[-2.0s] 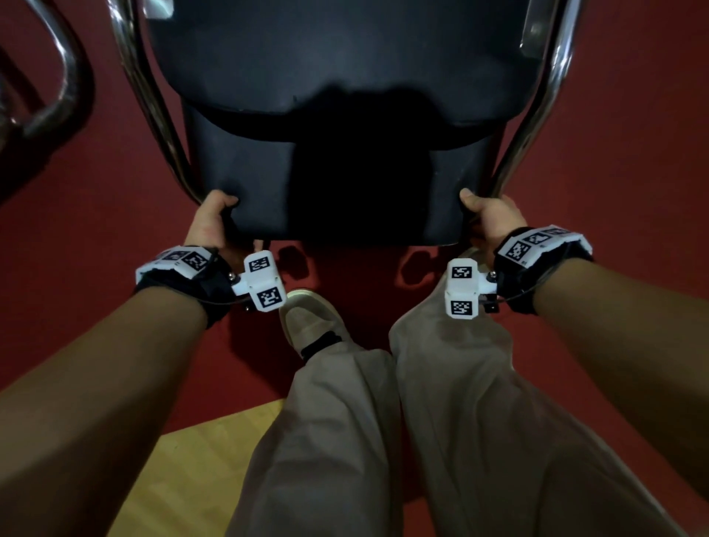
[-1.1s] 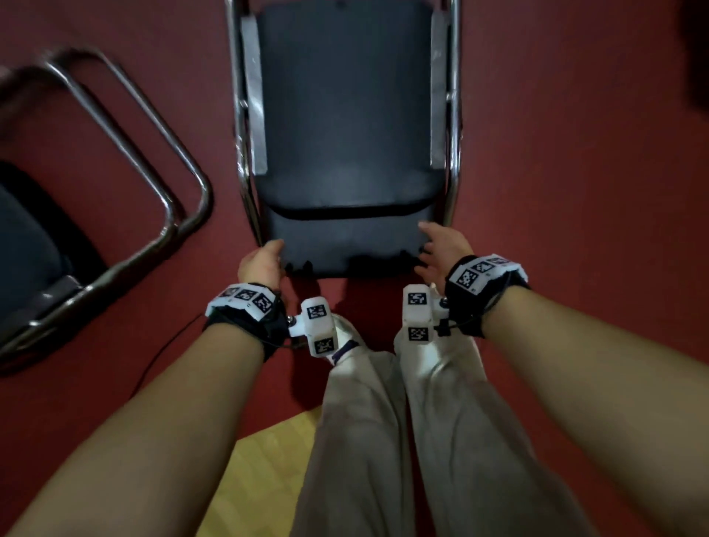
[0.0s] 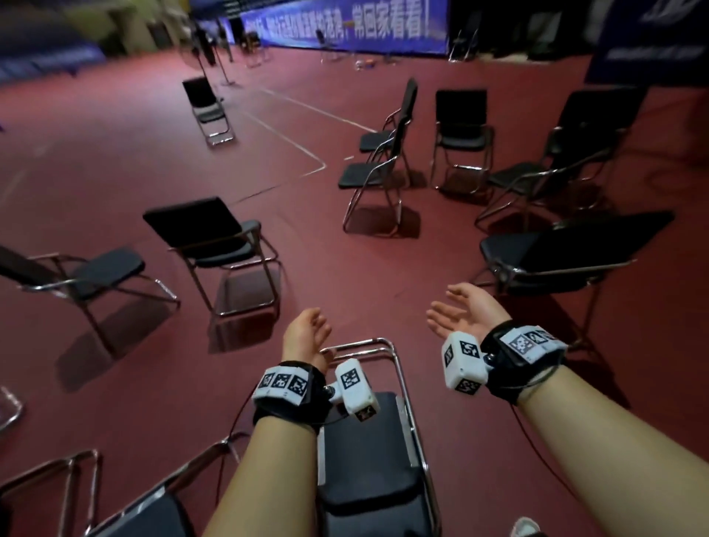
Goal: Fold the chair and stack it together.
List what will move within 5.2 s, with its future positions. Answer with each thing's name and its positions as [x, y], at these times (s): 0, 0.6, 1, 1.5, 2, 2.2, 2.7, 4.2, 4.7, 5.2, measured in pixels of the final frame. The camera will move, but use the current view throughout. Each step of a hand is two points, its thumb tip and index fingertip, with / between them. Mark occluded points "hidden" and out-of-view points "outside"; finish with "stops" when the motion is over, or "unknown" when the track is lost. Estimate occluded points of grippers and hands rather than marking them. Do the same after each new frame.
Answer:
black padded folding chair with chrome frame: [559, 257] [559, 257] [559, 257] [559, 257] [559, 257] [552, 264] [549, 254] [521, 267] [520, 284] [522, 290]
left hand: [322, 309]/[328, 308] [522, 234]/[521, 234] [549, 214]/[546, 215] [523, 182]/[526, 181] [544, 184]/[544, 186] [550, 181]/[551, 180] [554, 176]/[558, 179] [497, 201]/[496, 199] [487, 216]/[489, 217] [486, 221]/[488, 222]
right hand: [446, 289]/[443, 294] [636, 239]/[631, 241] [652, 233]/[648, 235] [600, 202]/[595, 212] [601, 210]/[599, 211] [595, 217]/[593, 222] [571, 192]/[584, 204] [517, 210]/[515, 205] [501, 233]/[506, 241] [499, 240]/[500, 243]

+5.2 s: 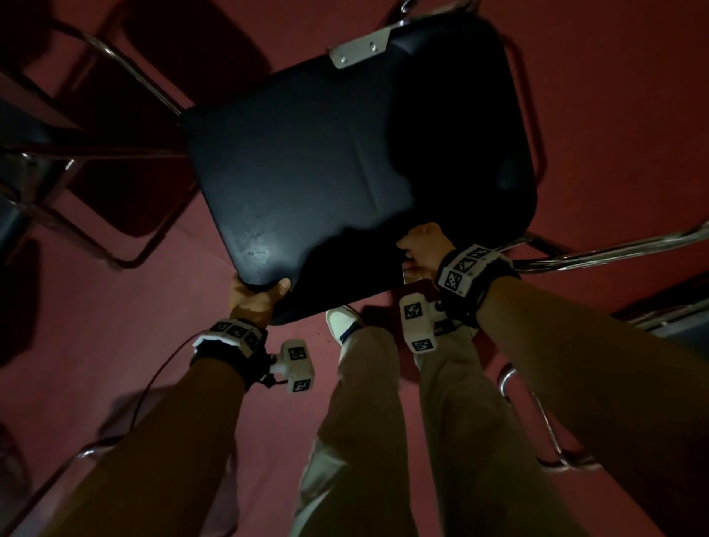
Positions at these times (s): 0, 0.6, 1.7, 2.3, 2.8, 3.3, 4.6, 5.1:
black padded folding chair with chrome frame: [366, 166] [363, 163] [365, 161] [362, 161] [401, 81] outside outside outside
left hand: [291, 283]/[275, 273] [285, 284]/[273, 297] [393, 254]/[386, 268] [383, 253]/[383, 251] [465, 185]/[433, 187] [584, 123]/[524, 112] outside outside
right hand: [396, 245]/[400, 241] [414, 263]/[412, 247] [656, 198]/[641, 213] [658, 199]/[673, 192] outside outside outside outside

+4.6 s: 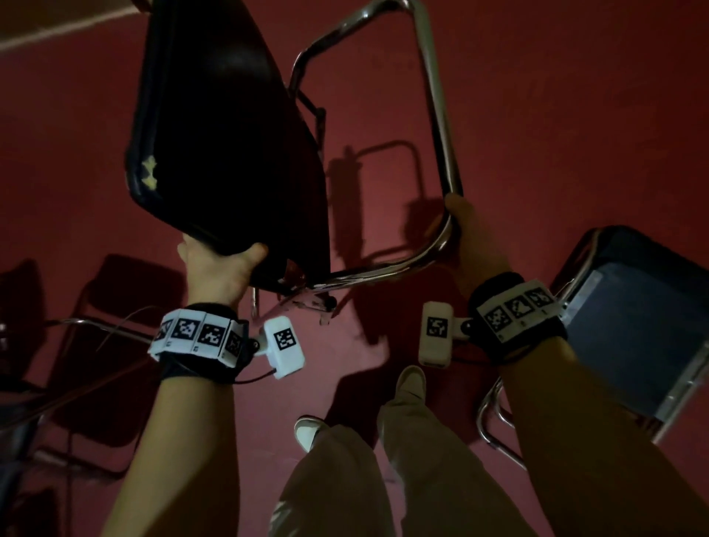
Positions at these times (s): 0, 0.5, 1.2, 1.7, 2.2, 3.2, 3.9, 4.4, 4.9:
black padded folding chair with chrome frame: [266, 166] [286, 127] [303, 122] [282, 136] [322, 134] [326, 130] [349, 266] [302, 432] [289, 505]
left hand: [263, 242]/[213, 223] [290, 237]/[216, 199] [305, 218]/[228, 165] [271, 203]/[231, 167] [288, 208]/[267, 184] [332, 268]/[355, 280] [290, 328]/[287, 334] [270, 425]/[270, 432] [267, 478]/[271, 474]
right hand: [446, 197]/[433, 232] [353, 160]/[355, 184] [357, 154]/[356, 126] [332, 129]/[339, 118] [375, 93]/[368, 108] [365, 176]/[359, 169] [430, 191]/[424, 199] [398, 348]/[398, 341] [384, 457]/[378, 448]

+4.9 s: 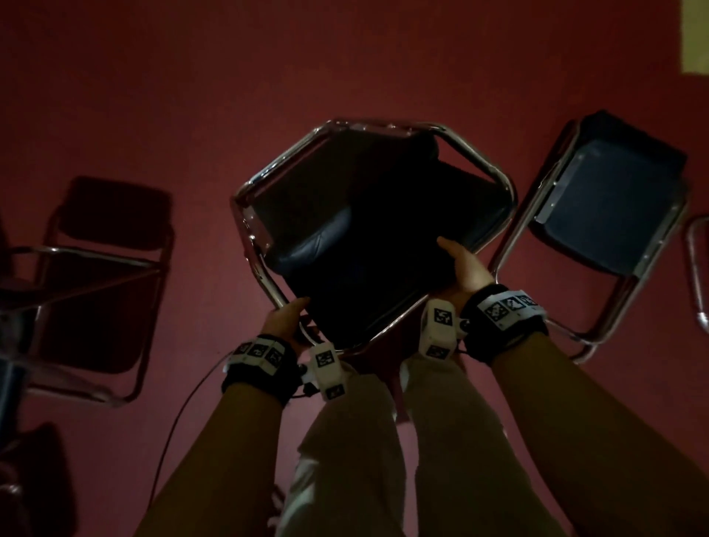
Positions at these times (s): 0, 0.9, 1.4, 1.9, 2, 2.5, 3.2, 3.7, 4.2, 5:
black padded folding chair with chrome frame: [371, 227] [401, 310] [390, 337] [383, 338] stops
left hand: [311, 301]/[313, 305] [351, 366]/[351, 369] [341, 373]/[344, 375] [342, 374]/[342, 378] [341, 373]/[342, 377] [342, 372]/[346, 372] [334, 371]/[328, 369] outside unknown
right hand: [435, 241]/[423, 247] [438, 336]/[431, 345] [415, 352]/[413, 356] [409, 352]/[413, 359] [407, 352]/[411, 358] [407, 353]/[409, 359] [413, 336]/[410, 338] [416, 344]/[397, 337] unknown

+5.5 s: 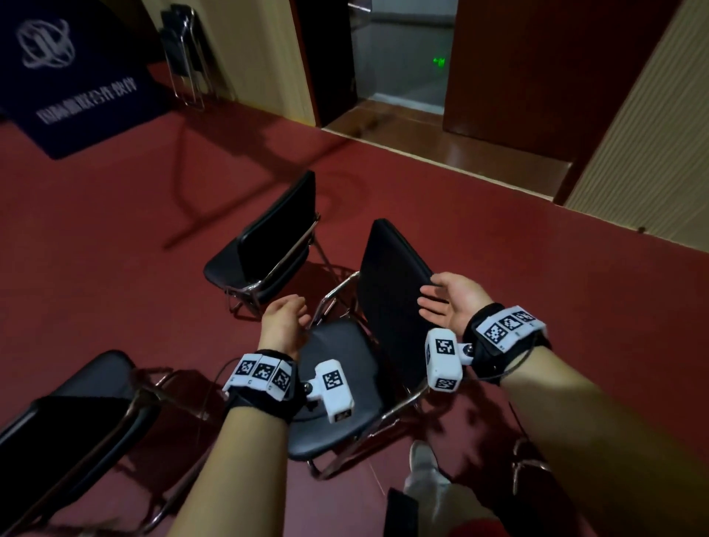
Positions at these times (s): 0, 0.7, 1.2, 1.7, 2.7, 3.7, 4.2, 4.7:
black padded folding chair with chrome frame: [366, 349] [381, 339] [348, 355] [311, 358] [320, 388] [330, 390] [321, 389] [307, 390]
left hand: [302, 301]/[300, 298] [342, 268]/[341, 265] [315, 295]/[317, 291] [290, 348]/[292, 341] [240, 423]/[228, 422] [250, 447]/[240, 447] [245, 450]/[231, 452] [288, 453]/[283, 468]
right hand: [430, 279]/[426, 281] [425, 277]/[430, 270] [356, 311]/[362, 297] [288, 347]/[301, 330] [274, 409]/[281, 400] [279, 429]/[279, 418] [285, 428]/[287, 419] [359, 444]/[357, 449]

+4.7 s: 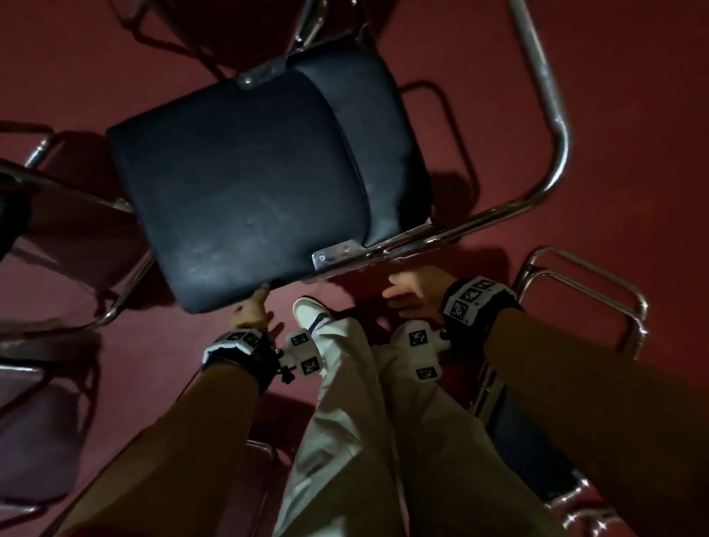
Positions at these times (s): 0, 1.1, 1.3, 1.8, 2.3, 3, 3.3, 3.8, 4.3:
black padded folding chair with chrome frame: [282, 177] [308, 168] [308, 166] [293, 156] [323, 85] outside outside outside outside
left hand: [270, 278]/[264, 292] [273, 248]/[300, 263] [273, 241]/[303, 250] [280, 220]/[307, 231] [339, 179]/[301, 193] [400, 97]/[343, 109] [413, 90]/[379, 92] [516, 54]/[427, 25] [541, 111]/outside
right hand: [389, 277]/[386, 282] [519, 168]/[513, 173] [509, 179]/[517, 172] [523, 188]/[542, 174] [584, 196]/[603, 184] outside/[707, 143] outside outside outside

